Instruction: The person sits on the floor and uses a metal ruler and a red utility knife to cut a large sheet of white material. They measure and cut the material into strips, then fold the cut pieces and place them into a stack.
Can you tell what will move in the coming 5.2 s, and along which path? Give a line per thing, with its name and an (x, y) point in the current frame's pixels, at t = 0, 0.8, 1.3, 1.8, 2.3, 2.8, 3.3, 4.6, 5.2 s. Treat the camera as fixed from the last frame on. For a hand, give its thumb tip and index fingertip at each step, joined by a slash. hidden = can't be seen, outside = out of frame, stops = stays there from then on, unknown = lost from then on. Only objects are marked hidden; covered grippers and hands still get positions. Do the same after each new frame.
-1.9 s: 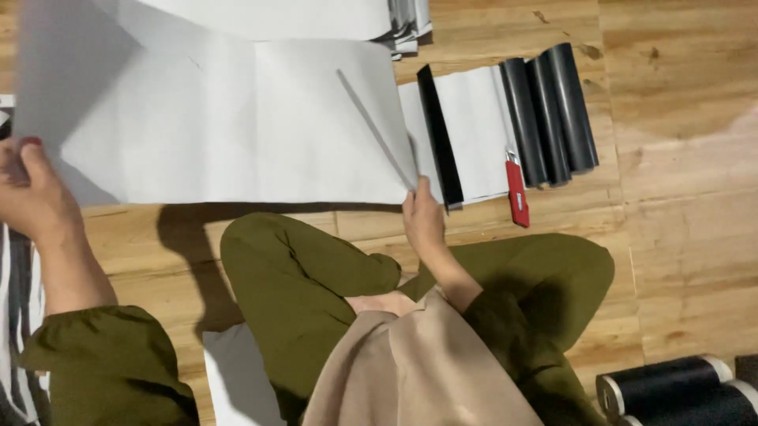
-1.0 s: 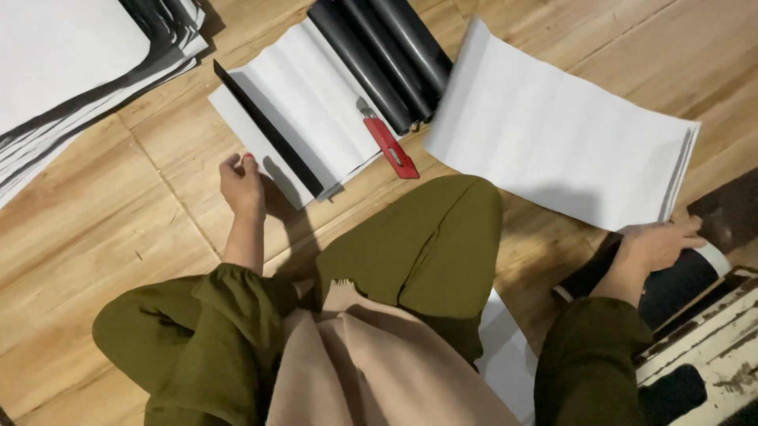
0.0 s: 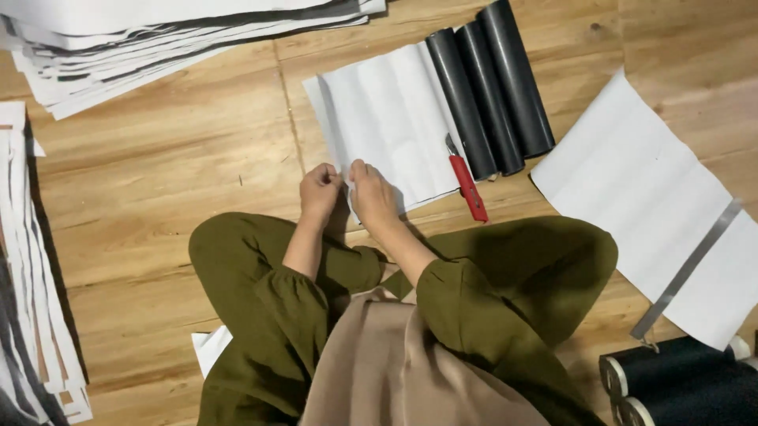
layered black-and-white rolled sheets: (420, 118) (405, 118) (405, 119) (406, 120) (399, 126) (385, 120) (393, 107) (376, 99) (389, 86)
left hand: (340, 177)/(337, 181) (340, 167)/(341, 169) (334, 166)/(337, 165) (338, 166)/(336, 167) (320, 161)/(320, 163) (292, 157)/(289, 158) (287, 158)/(285, 160) (242, 162)/(240, 163) (234, 156)/(236, 166)
right hand: (354, 191)/(356, 180) (342, 191)/(347, 164) (341, 202)/(348, 176) (362, 183)/(368, 166) (452, 170)/(458, 164) (427, 132)/(452, 91) (462, 107)/(498, 70) (460, 115)/(458, 74) (521, 83)/(559, 65)

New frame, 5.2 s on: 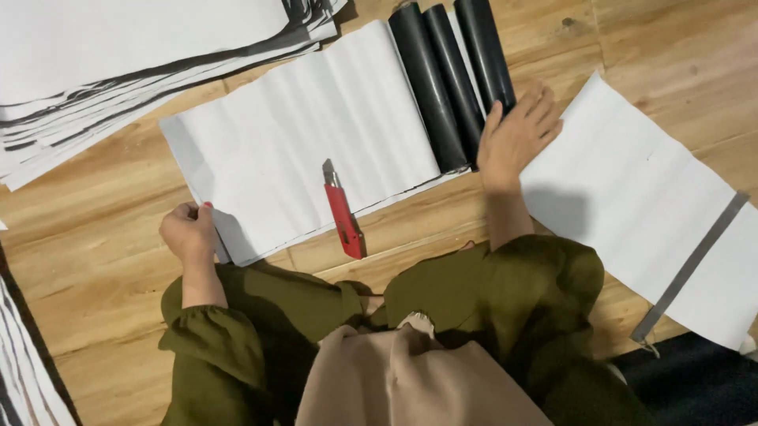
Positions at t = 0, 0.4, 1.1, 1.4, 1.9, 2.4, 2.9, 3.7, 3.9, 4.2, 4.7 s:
layered black-and-white rolled sheets: (343, 130) (343, 128) (369, 122) (383, 123) (383, 123) (399, 115) (396, 113) (388, 118) (394, 113) (399, 111) (402, 109)
left hand: (203, 203)/(206, 212) (196, 205)/(198, 218) (194, 206)/(195, 211) (191, 206)/(191, 216) (184, 205)/(183, 212) (185, 202)/(183, 212) (183, 204)/(184, 215) (196, 201)/(190, 208) (195, 197)/(186, 203) (202, 202)/(200, 203) (204, 198)/(196, 196)
right hand: (490, 100)/(529, 79) (434, 119)/(416, 81) (534, 76)/(515, 42) (583, 53)/(634, 33) (462, 106)/(452, 65) (531, 90)/(583, 45) (536, 85)/(586, 49) (445, 146)/(452, 111) (357, 200)/(359, 172) (309, 252)/(337, 204) (334, 250)/(339, 211)

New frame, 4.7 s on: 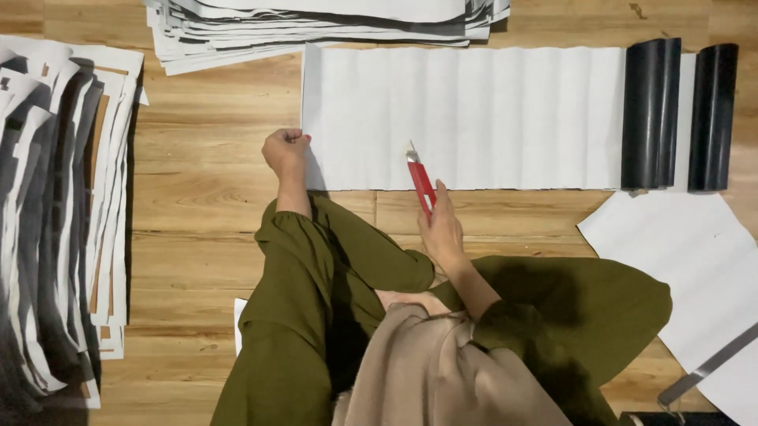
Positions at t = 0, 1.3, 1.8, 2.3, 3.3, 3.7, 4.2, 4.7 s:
red utility knife: (420, 183) (458, 239) stops
layered black-and-white rolled sheets: (509, 118) (507, 116) (488, 122) (496, 121) (515, 114) (507, 109) (504, 109) (497, 112)
left hand: (307, 139)/(301, 136) (305, 137)/(297, 133) (291, 136)/(296, 129) (291, 134)/(295, 131) (396, 124)/(380, 88) (384, 118)/(364, 79) stops
right hand: (423, 214)/(438, 182) (475, 252)/(479, 232) (539, 152)/(556, 126) (563, 153)/(605, 114) (562, 151)/(607, 111) (563, 145)/(604, 108) (563, 146)/(606, 106) (559, 148)/(595, 117)

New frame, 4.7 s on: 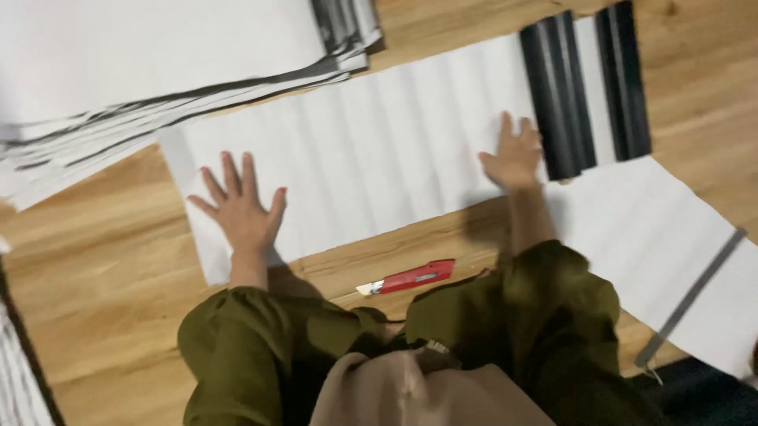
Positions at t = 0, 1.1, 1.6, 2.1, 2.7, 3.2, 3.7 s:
layered black-and-white rolled sheets: (403, 144) (427, 148) (443, 134) (438, 138) (383, 157) stops
left hand: (284, 191)/(248, 154) (294, 186)/(253, 153) (294, 185)/(255, 152) (290, 186)/(250, 153) (209, 206)/(199, 190) (204, 218)/(195, 216) (204, 224)/(193, 218)
right hand: (480, 156)/(507, 115) (548, 93)/(581, 78) (585, 73)/(624, 62) (612, 86)/(607, 103) (330, 208)/(329, 173) (333, 207)/(332, 169) (337, 209)/(337, 172)

